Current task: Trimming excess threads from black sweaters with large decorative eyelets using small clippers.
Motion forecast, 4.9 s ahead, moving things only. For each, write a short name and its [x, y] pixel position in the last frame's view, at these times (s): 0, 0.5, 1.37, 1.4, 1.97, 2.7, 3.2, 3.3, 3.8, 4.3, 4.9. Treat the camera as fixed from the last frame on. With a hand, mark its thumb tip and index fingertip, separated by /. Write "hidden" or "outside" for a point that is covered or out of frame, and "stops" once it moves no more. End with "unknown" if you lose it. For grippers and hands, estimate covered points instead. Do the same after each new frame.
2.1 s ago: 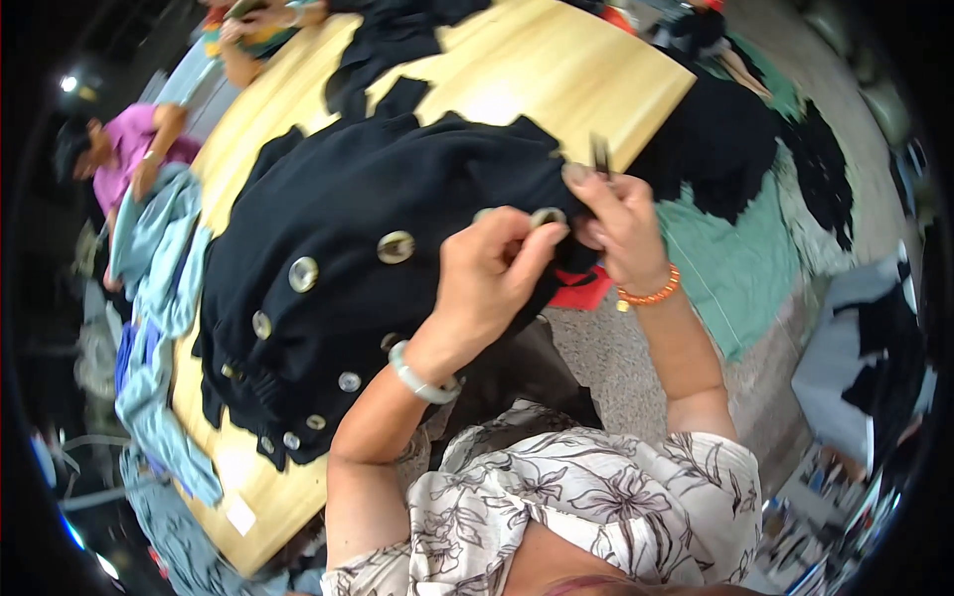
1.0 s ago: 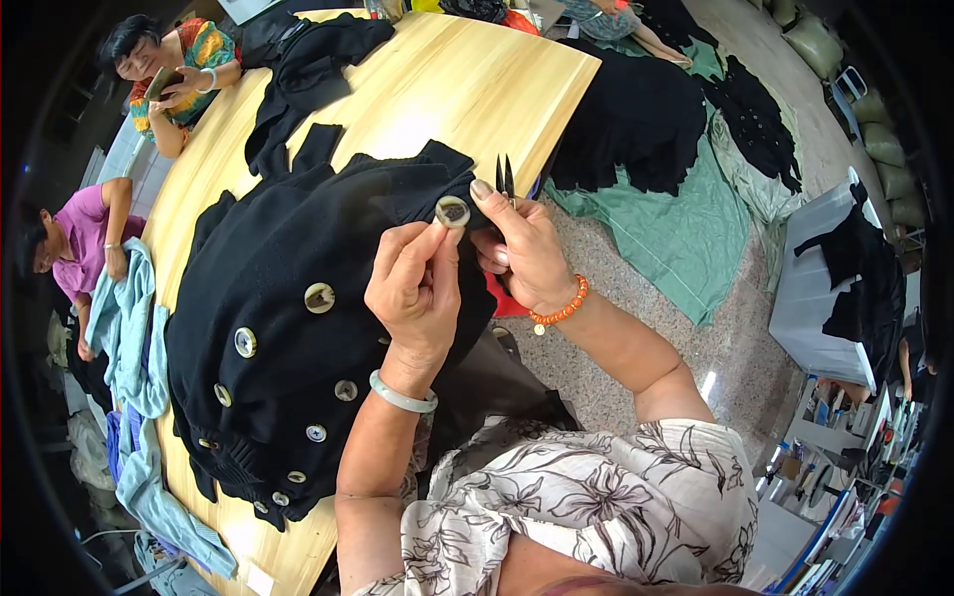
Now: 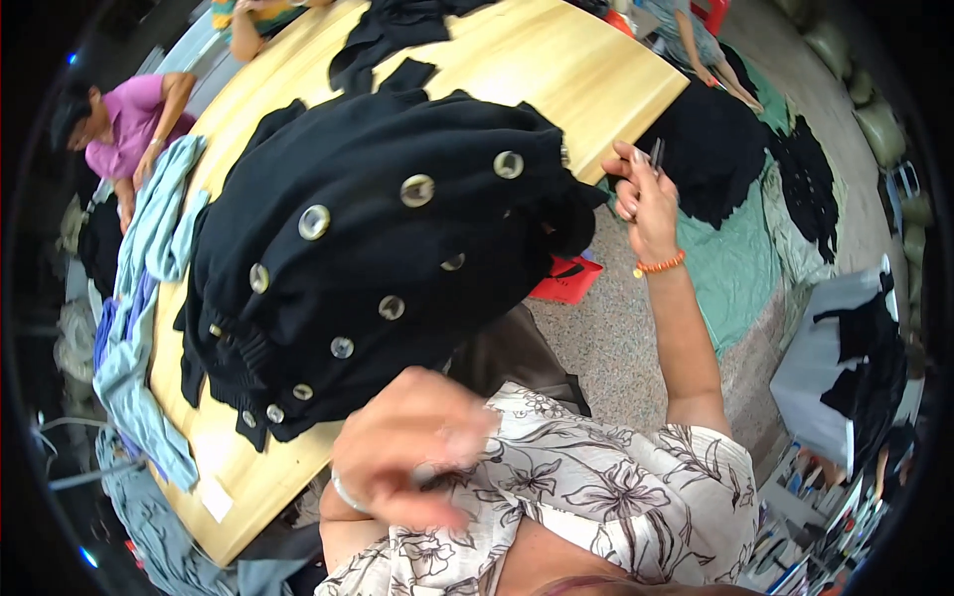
black sweater with large buttons: [380, 171] [380, 171] [347, 179] [347, 182] [339, 167] [346, 147] stops
small black thread clippers: [656, 159] [594, 193] [500, 160] [503, 150] [508, 86] [643, 242] [639, 302] [631, 317] [623, 365] [607, 369] hidden
left hand: [474, 513]/[465, 450] outside [254, 302]/[242, 290] [253, 304]/[242, 293] [223, 270]/[217, 255] [248, 313]/[228, 287] outside outside outside [506, 505]/[517, 476] [545, 386]/[547, 358]
right hand: [635, 152]/[612, 148] [570, 190]/[546, 190] [506, 159]/[479, 127] [512, 151]/[482, 125] [505, 90]/[486, 73] [639, 235]/[631, 234] [629, 296]/[629, 306] [621, 312]/[623, 318] [615, 364]/[617, 361] [598, 369]/[600, 368] [575, 284]/[581, 274]

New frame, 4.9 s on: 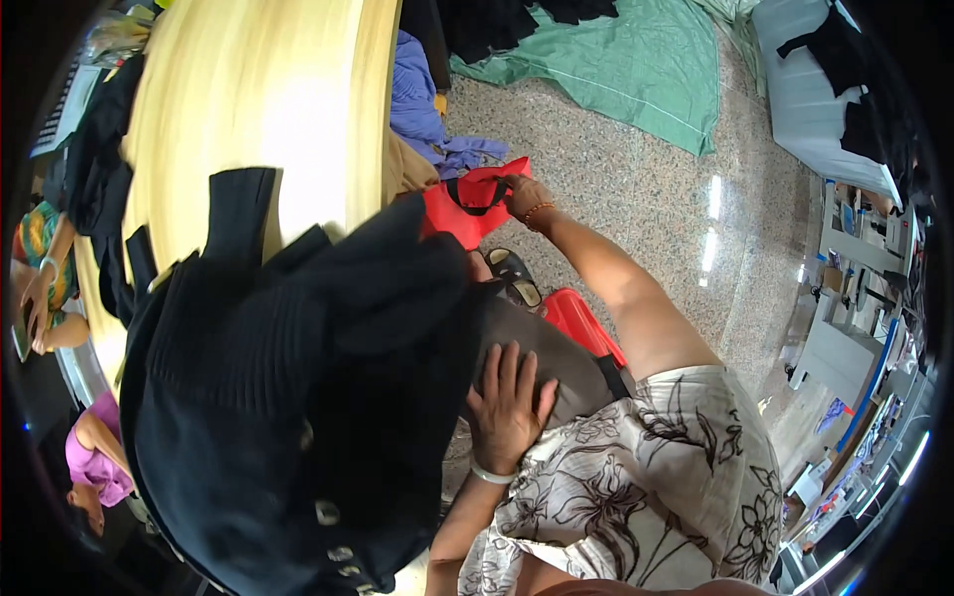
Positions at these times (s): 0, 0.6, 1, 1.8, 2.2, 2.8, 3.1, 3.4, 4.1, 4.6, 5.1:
small black thread clippers: hidden hidden hidden [596, 399] [603, 337] hidden hidden hidden hidden hidden hidden
red bag with black handles: [471, 203] [466, 209] [500, 232] [627, 341] [624, 358] [573, 339] [571, 363] [573, 366] [575, 346] [603, 405] [572, 303]
left hand: [551, 385]/[531, 357] [550, 387]/[530, 362] [542, 358]/[524, 334] [561, 340]/[554, 316] [562, 376]/[565, 347] [514, 418]/[502, 388] [518, 443]/[505, 412] [519, 441]/[505, 409] [549, 415]/[538, 386] [539, 386]/[524, 360] [528, 253]/[522, 237]
right hand: [506, 197]/[505, 180] [503, 218]/[504, 218] [532, 250]/[530, 246] [614, 391]/[609, 381] [606, 352]/[603, 339] [558, 253]/[559, 243] [560, 278]/[567, 259] [579, 312]/[568, 300] [533, 307]/[526, 299] [602, 313]/[593, 311] [600, 262]/[579, 256]

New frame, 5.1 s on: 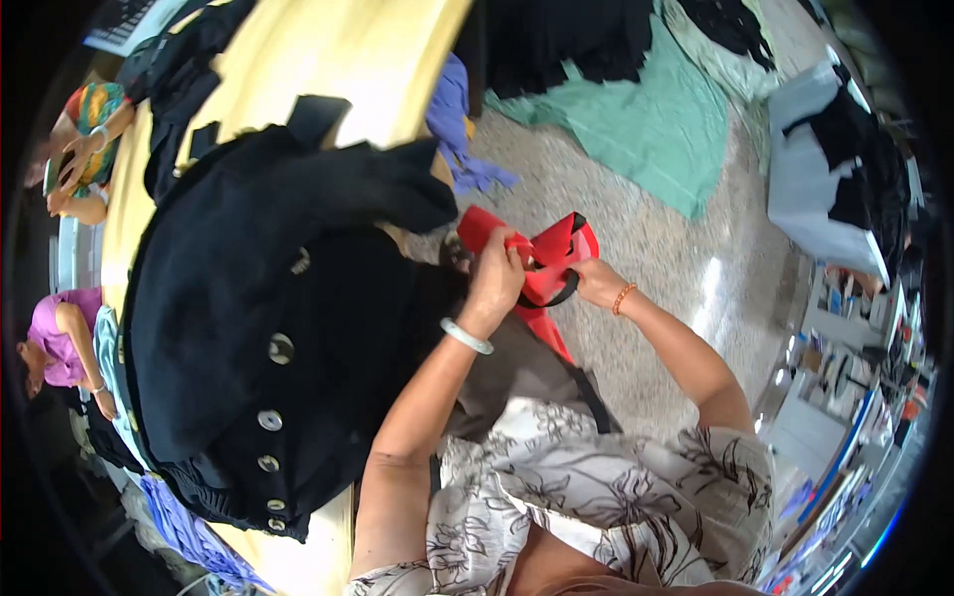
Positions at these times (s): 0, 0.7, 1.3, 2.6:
red bag with black handles: [534, 256] [483, 288] [437, 316] [437, 316]
left hand: [511, 242]/[509, 230] [476, 215]/[471, 214] [503, 408]/[497, 389] [441, 408]/[439, 402]
right hand: [574, 277]/[556, 270] [539, 217]/[538, 211] [567, 217]/[567, 214] [444, 395]/[445, 389]

